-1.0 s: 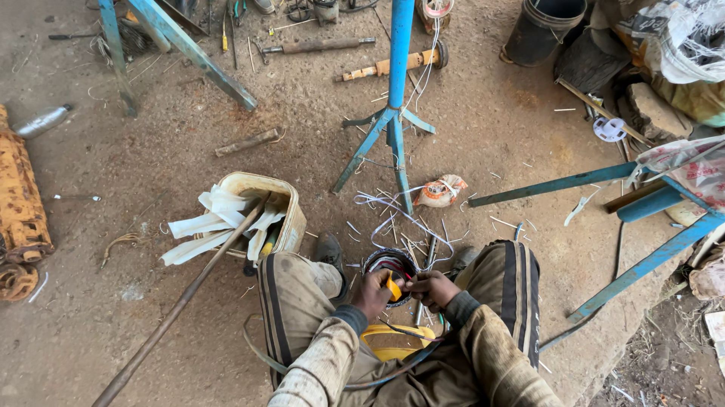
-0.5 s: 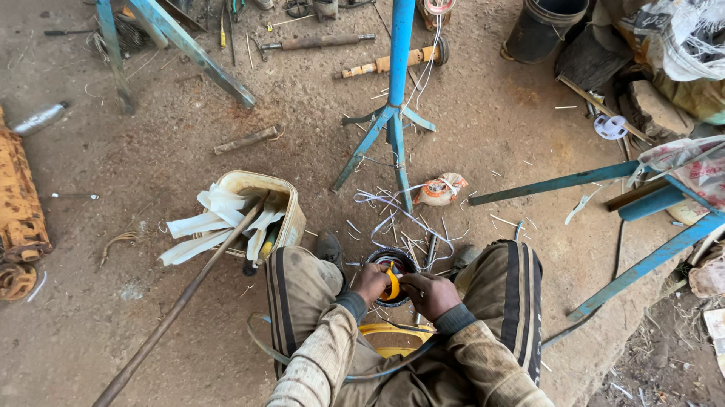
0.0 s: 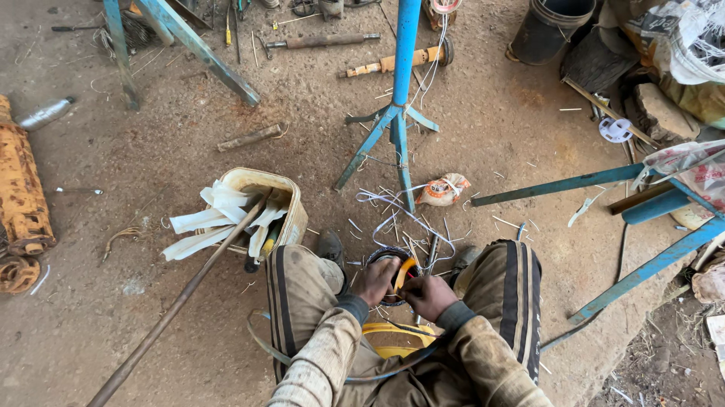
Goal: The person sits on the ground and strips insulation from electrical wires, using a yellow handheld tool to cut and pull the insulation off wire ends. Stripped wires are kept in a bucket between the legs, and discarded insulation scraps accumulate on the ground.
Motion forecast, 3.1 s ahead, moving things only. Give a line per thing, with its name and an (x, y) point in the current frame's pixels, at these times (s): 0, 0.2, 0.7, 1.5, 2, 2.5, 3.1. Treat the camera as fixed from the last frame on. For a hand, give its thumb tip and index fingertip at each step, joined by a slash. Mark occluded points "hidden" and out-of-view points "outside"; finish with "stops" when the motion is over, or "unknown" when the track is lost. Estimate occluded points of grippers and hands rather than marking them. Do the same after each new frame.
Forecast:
yellow handheld cutting tool: (403, 272) (398, 297) (397, 303) (421, 321) (387, 317) (398, 349) (408, 330)
grey electrical cable with coloured wires: (391, 372) (397, 377) (404, 383) (307, 375) (390, 367) (404, 371) (403, 355)
left hand: (398, 261)/(397, 264) (389, 266)/(390, 254) (403, 310)/(394, 304) (418, 315)/(415, 321) (402, 316)/(399, 324) (407, 347)/(404, 338) (412, 328)/(408, 323)
right hand: (404, 296)/(404, 293) (405, 290)/(404, 289) (407, 286)/(406, 299) (373, 279)/(383, 292) (385, 284)/(387, 281) (448, 264)/(442, 265) (458, 316)/(446, 307)

